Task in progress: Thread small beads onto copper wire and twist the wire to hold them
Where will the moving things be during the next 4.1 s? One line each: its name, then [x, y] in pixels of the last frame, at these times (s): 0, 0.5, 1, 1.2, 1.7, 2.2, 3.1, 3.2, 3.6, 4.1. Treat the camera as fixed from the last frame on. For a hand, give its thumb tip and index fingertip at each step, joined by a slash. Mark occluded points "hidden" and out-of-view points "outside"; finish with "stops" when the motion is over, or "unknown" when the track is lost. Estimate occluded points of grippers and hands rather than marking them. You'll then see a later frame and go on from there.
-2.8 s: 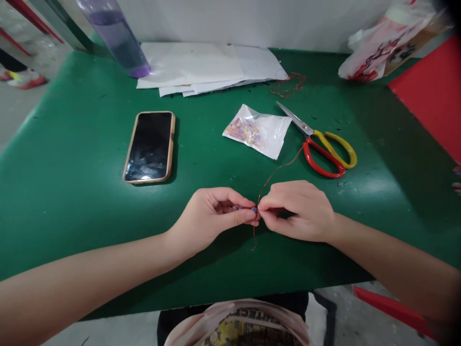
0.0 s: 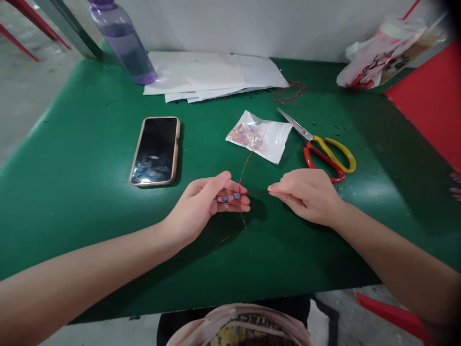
copper wire with threaded beads: [241, 195] [241, 195] [240, 194] [235, 186] [235, 183] [233, 185] [232, 185] [232, 185] [232, 182] [233, 181]
left hand: [231, 175]/[244, 194] [248, 199]/[246, 197] [245, 195]/[243, 200] [239, 186]/[238, 192] [239, 183]/[237, 188] stops
right hand: [275, 193]/[272, 192] [276, 193]/[272, 193] [278, 192]/[277, 194] [282, 182]/[280, 185] [304, 143]/[301, 143] [291, 153]/[283, 149] [276, 144]/[277, 153] [274, 143]/[276, 149] [281, 146]/[270, 139] [276, 154]/[262, 146]

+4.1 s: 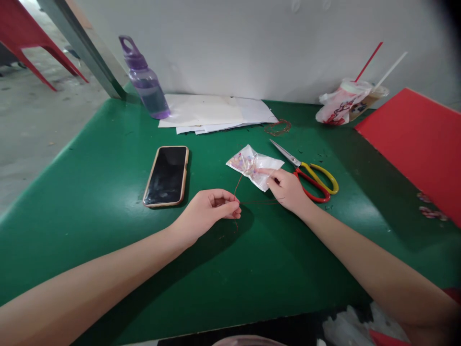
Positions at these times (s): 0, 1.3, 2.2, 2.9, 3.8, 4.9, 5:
left hand: [240, 203]/[239, 205] [240, 203]/[239, 206] [234, 195]/[234, 198] [240, 199]/[240, 203] stops
right hand: [270, 179]/[258, 172] [271, 177]/[266, 175] [287, 183]/[285, 179] [277, 205]/[267, 203] [276, 201]/[271, 198] [280, 193]/[278, 188] [281, 194]/[278, 188]

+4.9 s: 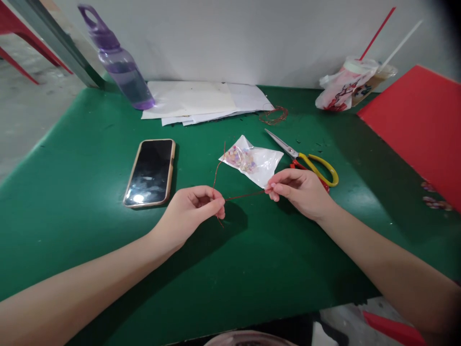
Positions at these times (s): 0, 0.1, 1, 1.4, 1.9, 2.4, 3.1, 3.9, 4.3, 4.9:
copper wire with threaded beads: [223, 200] [223, 200] [222, 198] [222, 198] [222, 199] [222, 199] [221, 199] [227, 202] [225, 201] [260, 189]
left hand: [226, 200]/[224, 207] [226, 200]/[224, 207] [224, 198]/[222, 205] [223, 198]/[222, 206] [224, 198]/[223, 205] [223, 198]/[223, 204] [223, 198]/[222, 204] [228, 203]/[229, 207] [224, 197]/[219, 174] [257, 195]/[256, 189]

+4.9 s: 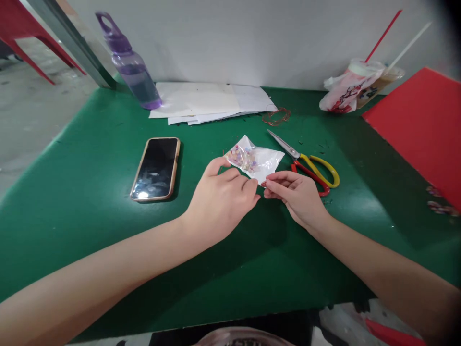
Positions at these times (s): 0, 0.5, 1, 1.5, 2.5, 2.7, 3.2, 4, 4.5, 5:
left hand: [255, 191]/[254, 186] [257, 186]/[252, 189] [256, 184]/[250, 190] [256, 184]/[249, 189] [252, 182]/[248, 191] [251, 183]/[249, 191] [251, 184]/[249, 191] [252, 185]/[248, 192] [253, 188]/[248, 197] [257, 189]/[252, 191]
right hand: [268, 184]/[267, 179] [267, 186]/[265, 180] [268, 184]/[265, 179] [268, 183]/[264, 177] [266, 185]/[264, 179] [266, 185]/[263, 179] [267, 186]/[262, 181] [264, 189]/[261, 185] [262, 197]/[261, 189] [264, 190]/[262, 188]

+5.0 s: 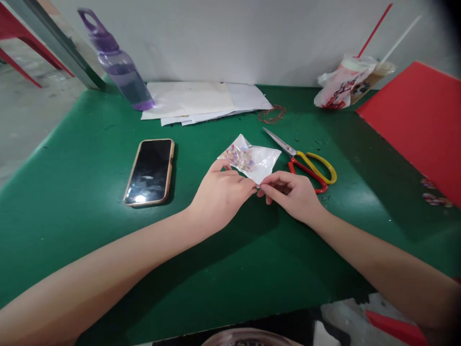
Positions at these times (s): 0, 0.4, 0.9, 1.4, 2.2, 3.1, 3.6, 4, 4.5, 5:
copper wire with threaded beads: [257, 187] [258, 188] [259, 188] [258, 188] [254, 185] [247, 185] [248, 173] [252, 181] [257, 190] [257, 196]
left hand: [256, 189]/[251, 190] [257, 188]/[252, 191] [253, 190]/[248, 195] [256, 189]/[251, 194] [246, 189]/[237, 190] [239, 148]/[236, 161] [249, 175]/[251, 178] [254, 185]/[255, 184] [257, 196]/[260, 193] [257, 201]/[260, 200]
right hand: [264, 189]/[261, 188] [264, 191]/[263, 189] [267, 189]/[267, 189] [266, 192]/[262, 188] [272, 181]/[268, 184] [293, 166]/[288, 167] [296, 161]/[288, 163] [274, 185]/[267, 175] [268, 195]/[264, 191] [265, 203]/[267, 202]

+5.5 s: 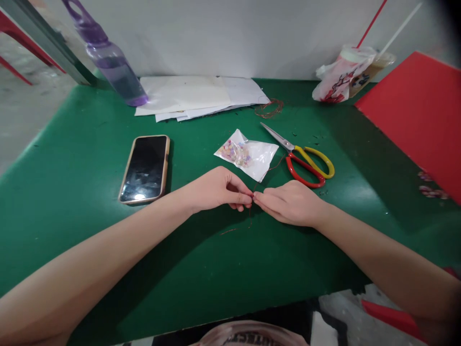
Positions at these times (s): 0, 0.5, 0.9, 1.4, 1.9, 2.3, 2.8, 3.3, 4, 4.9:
copper wire with threaded beads: [252, 196] [255, 192] [253, 200] [254, 215] [254, 220] [241, 210] [232, 208] [239, 215] [243, 219] [241, 220]
left hand: [252, 202]/[255, 202] [261, 195]/[257, 197] [255, 201]/[254, 201] [257, 218]/[256, 218] [256, 221]/[257, 220] [245, 213]/[245, 213] [235, 214]/[235, 213] [241, 224]/[240, 224] [245, 225]/[244, 228] [241, 226]/[242, 227]
right hand: [262, 202]/[259, 200] [262, 196]/[264, 194] [263, 203]/[257, 203] [266, 220]/[260, 223] [267, 224]/[259, 227] [255, 212]/[251, 217] [239, 213]/[245, 214] [244, 220]/[254, 218] [248, 226]/[263, 228] [244, 226]/[269, 224]

